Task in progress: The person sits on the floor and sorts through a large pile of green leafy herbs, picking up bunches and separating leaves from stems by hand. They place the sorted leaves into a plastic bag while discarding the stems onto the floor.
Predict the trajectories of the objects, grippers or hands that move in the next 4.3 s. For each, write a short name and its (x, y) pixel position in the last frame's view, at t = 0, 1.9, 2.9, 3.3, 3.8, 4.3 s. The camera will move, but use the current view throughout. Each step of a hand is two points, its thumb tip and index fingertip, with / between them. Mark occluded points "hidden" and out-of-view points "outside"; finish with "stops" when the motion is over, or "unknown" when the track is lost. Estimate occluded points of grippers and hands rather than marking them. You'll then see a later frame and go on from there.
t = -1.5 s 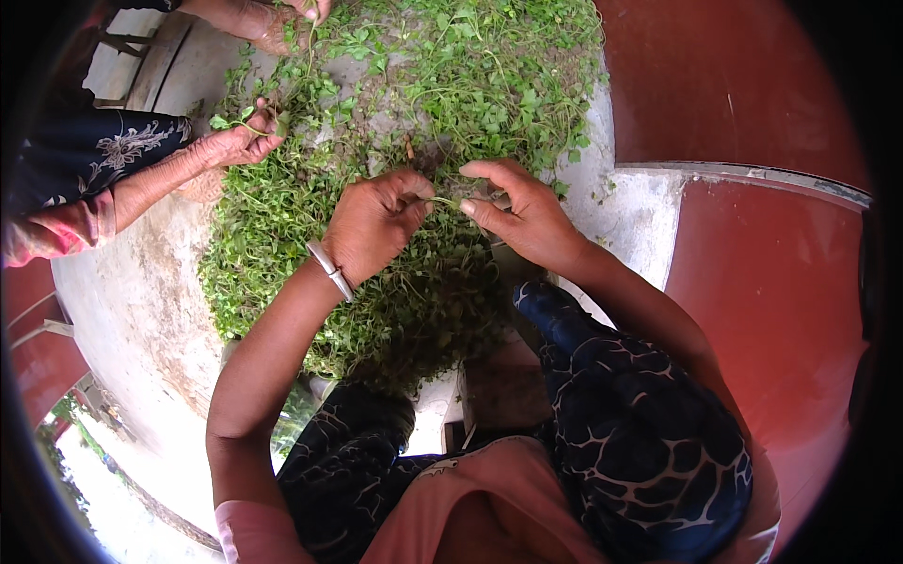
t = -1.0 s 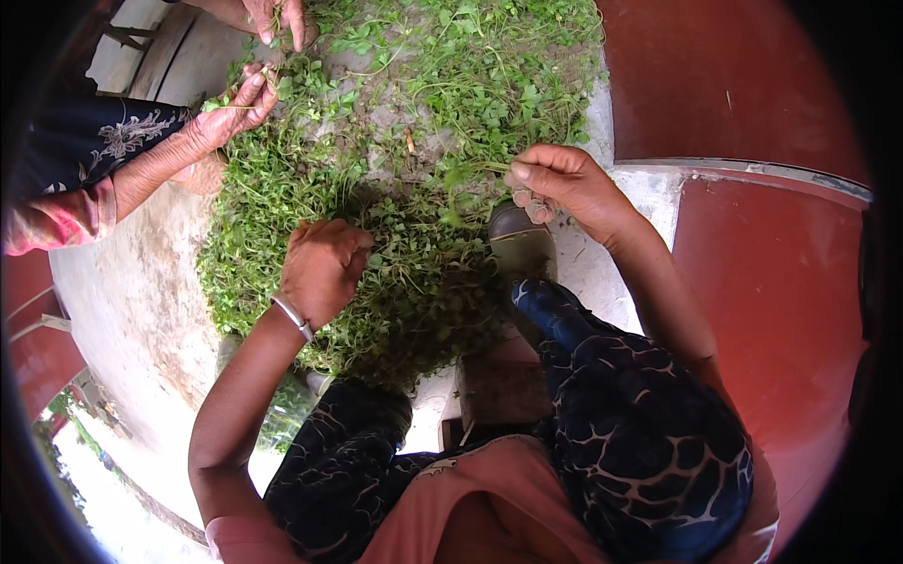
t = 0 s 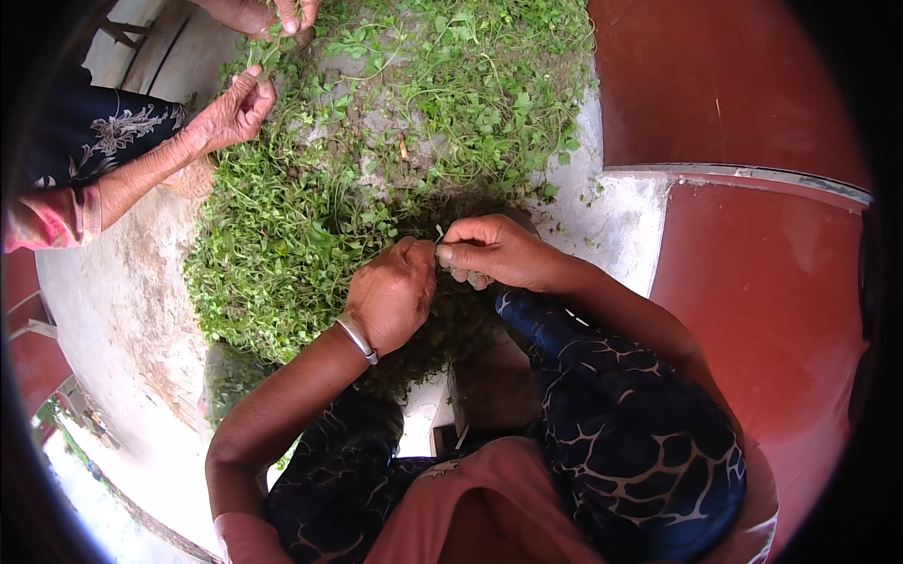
bunch of green herb sprigs: (437, 243) (370, 279) (382, 270) (385, 278) (403, 286) (408, 254)
thin curved herb sprig: hidden hidden (566, 124) (537, 165) (495, 243) (426, 264)
left hand: (428, 270)/(428, 260) (357, 220)/(375, 233) (390, 233)/(384, 250) (389, 250)/(390, 264) (429, 241)/(441, 250) (411, 225)/(424, 234)
right hand: (443, 253)/(447, 265) (539, 167)/(543, 165) (571, 111)/(565, 110) (547, 181)/(535, 163) (505, 242)/(486, 224) (480, 223)/(465, 209)

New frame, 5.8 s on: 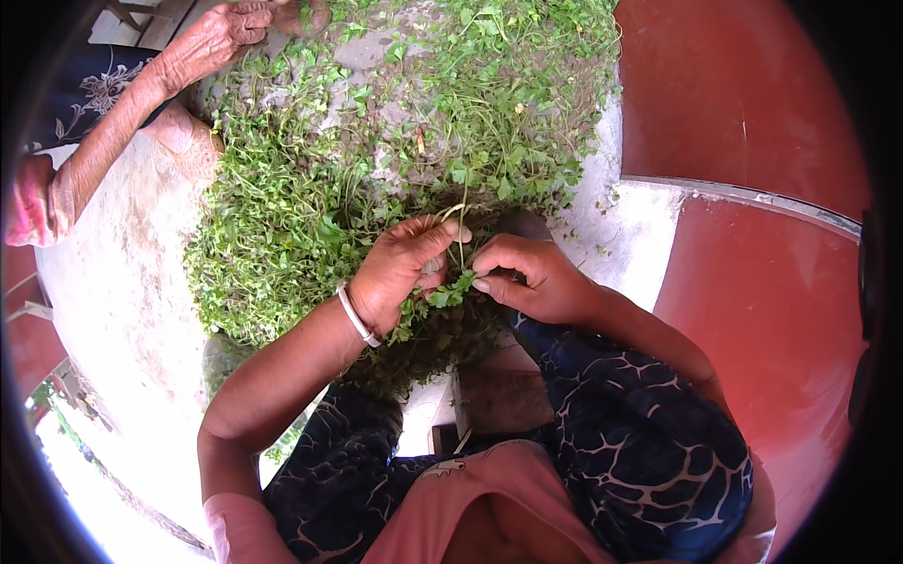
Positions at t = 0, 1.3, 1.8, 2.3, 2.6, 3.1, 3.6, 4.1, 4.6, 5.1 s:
bunch of green herb sprigs: (437, 268) (403, 255) (414, 266) (433, 277) (431, 296) (429, 277) (384, 272) (397, 273) (413, 258) (431, 256)
long-stemmed herb sprig: (463, 243) (464, 246) (448, 247) (449, 222) (458, 240) (485, 245) hidden hidden hidden hidden
branched leafy herb sprig: hidden hidden hidden hidden hidden hidden hidden (519, 133) (542, 154) (466, 234)
left hand: (456, 223)/(465, 240) (404, 220)/(416, 220) (425, 226)/(434, 227) (448, 235)/(454, 249) (448, 254)/(456, 260) (425, 250)/(435, 254) (400, 231)/(408, 247) (417, 244)/(394, 258) (431, 212)/(443, 219) (458, 203)/(459, 211)
right hand: (485, 287)/(484, 277) (466, 247)/(467, 250) (454, 264)/(448, 265) (453, 266)/(449, 269) (457, 258)/(456, 243) (458, 249)/(458, 240) (478, 295)/(460, 260) (519, 137)/(527, 132) (538, 123)/(536, 127) (473, 249)/(478, 244)

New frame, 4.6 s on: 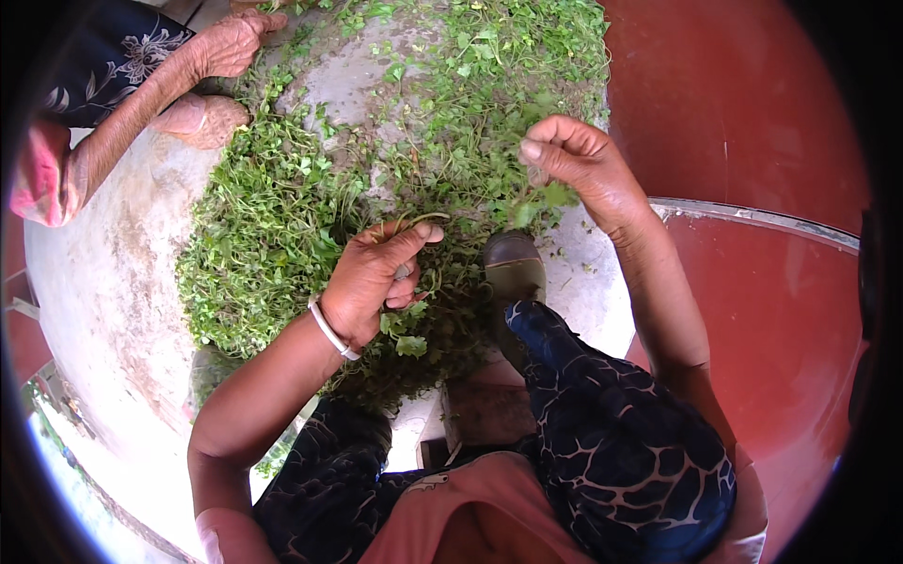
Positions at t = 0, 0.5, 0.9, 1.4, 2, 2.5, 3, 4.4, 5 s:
bunch of green herb sprigs: (408, 275) (426, 273) (430, 253) (393, 256) (414, 275) (441, 274) (423, 291) (406, 312) (419, 295)
branched leafy herb sprig: (533, 176) (459, 252) (468, 253) (473, 234) (504, 233) (494, 240) (493, 244) (431, 285) hidden
left hand: (426, 230)/(437, 238) (453, 223)/(454, 230) (450, 262)/(447, 256) (413, 219)/(411, 224) (439, 235)/(431, 250) (464, 271)/(462, 266) (430, 247)/(441, 263) (427, 255)/(443, 296) (441, 294)/(442, 299)
right hand: (531, 147)/(528, 151) (465, 267)/(470, 262) (472, 223)/(474, 191) (512, 198)/(502, 190) (540, 189)/(530, 176) (506, 207)/(490, 204) (522, 210)/(500, 202) (445, 260)/(434, 260) (457, 268)/(454, 267)

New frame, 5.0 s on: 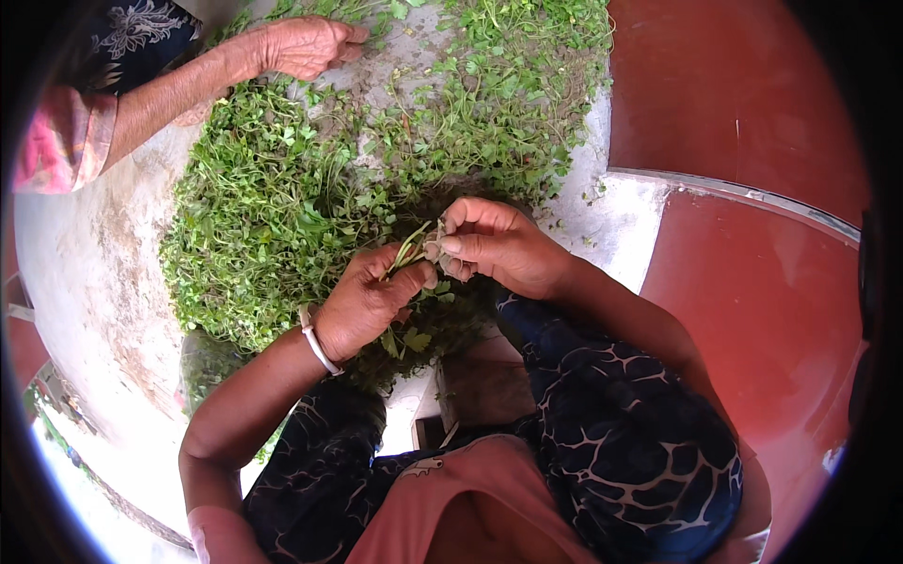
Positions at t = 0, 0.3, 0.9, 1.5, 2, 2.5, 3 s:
bunch of green herb sprigs: (411, 271) (411, 278) (361, 252) (365, 263) (396, 264) (380, 267) (374, 266)
small green herb sprig: hidden hidden (514, 182) (537, 150) (563, 141) (533, 155) (546, 130)
left hand: (434, 270)/(435, 274) (435, 284)/(435, 290) (377, 250)/(385, 265) (391, 249)/(383, 258) (425, 229)/(430, 249) (397, 222)/(407, 243) (394, 221)/(403, 240)
right hand: (451, 241)/(448, 239) (455, 254)/(453, 249) (519, 194)/(524, 185) (552, 160)/(547, 156) (592, 139)/(575, 135) (534, 166)/(538, 155) (543, 140)/(545, 145)

